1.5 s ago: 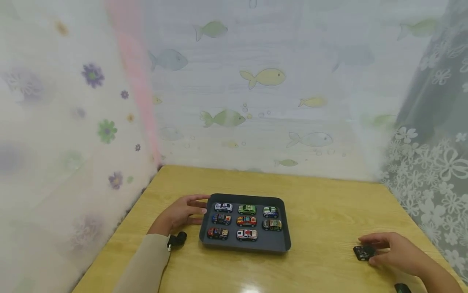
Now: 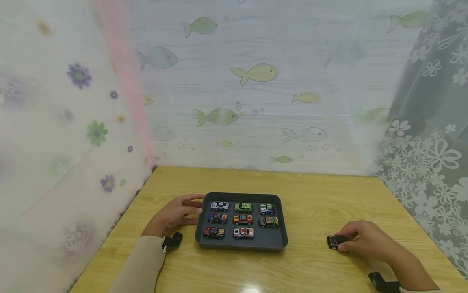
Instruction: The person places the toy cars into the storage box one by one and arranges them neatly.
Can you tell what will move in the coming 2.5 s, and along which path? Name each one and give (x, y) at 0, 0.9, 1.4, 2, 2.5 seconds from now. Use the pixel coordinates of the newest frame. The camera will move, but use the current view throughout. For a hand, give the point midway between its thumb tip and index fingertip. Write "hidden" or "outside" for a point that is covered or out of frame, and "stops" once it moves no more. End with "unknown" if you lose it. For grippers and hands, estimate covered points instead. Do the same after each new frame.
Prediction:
black toy car: (336, 242) (306, 236) (296, 222) (275, 220) (273, 228)
right hand: (334, 243) (302, 237) (294, 221) (275, 219) (270, 228)

